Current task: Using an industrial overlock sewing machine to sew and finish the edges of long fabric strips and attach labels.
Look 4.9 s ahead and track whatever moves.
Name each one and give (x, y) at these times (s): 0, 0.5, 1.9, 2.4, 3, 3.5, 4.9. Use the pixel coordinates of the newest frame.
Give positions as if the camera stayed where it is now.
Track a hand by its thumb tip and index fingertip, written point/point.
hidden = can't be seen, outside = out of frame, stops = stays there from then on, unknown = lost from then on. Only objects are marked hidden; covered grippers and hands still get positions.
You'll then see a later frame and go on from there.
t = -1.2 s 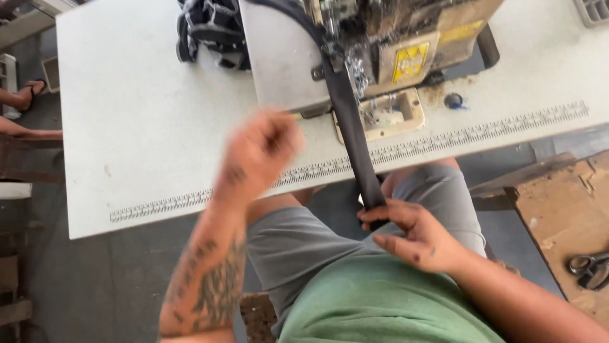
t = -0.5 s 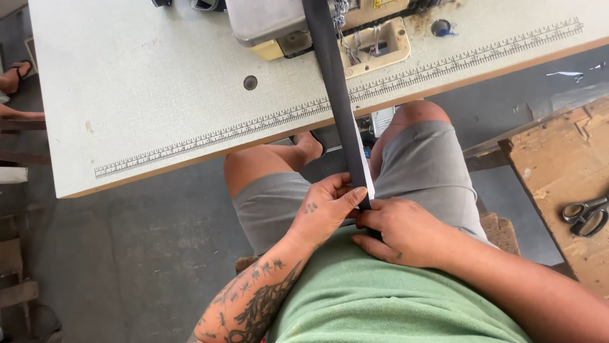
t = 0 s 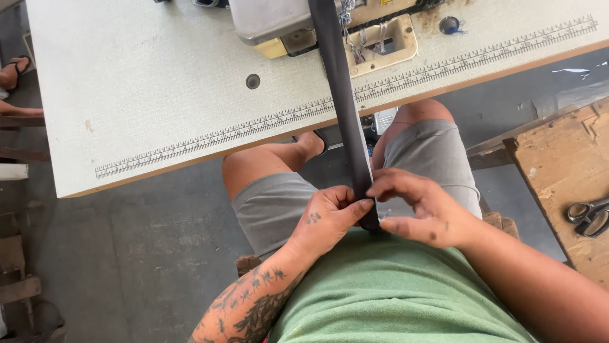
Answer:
long black fabric strip: (344, 110) (346, 91) (328, 30) (321, 32) (334, 80) (333, 85) (335, 77)
left hand: (370, 201)/(361, 212) (304, 108)/(301, 118) outside (322, 117)/(318, 114) (353, 162)/(346, 179) (356, 180)/(360, 190) (306, 68)/(324, 75)
right hand: (382, 224)/(370, 198) (388, 244)/(358, 220) (337, 85)/(321, 78) (346, 156)/(330, 144) (374, 200)/(367, 183) (363, 200)/(342, 156) (368, 185)/(342, 174)

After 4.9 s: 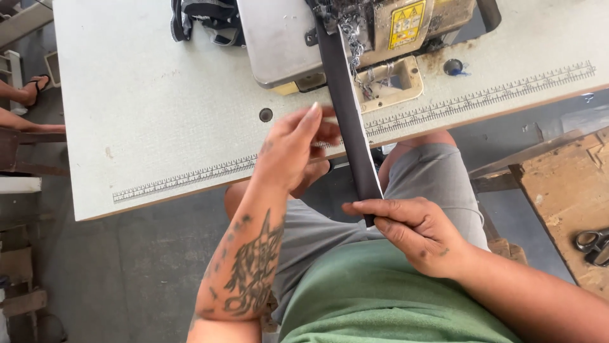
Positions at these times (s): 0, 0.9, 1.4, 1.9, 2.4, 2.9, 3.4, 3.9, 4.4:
long black fabric strip: (348, 119) (348, 99) (342, 79) outside (319, 10) outside (285, 113) (310, 105) (291, 133)
left hand: (320, 108)/(336, 112) outside outside unknown
right hand: (379, 220)/(355, 209) (385, 224)/(374, 224) (363, 153)/(354, 154) (350, 85)/(340, 82) (343, 77)/(332, 59) (357, 126)/(354, 97) (336, 98)/(327, 90) (365, 97)/(355, 92) outside

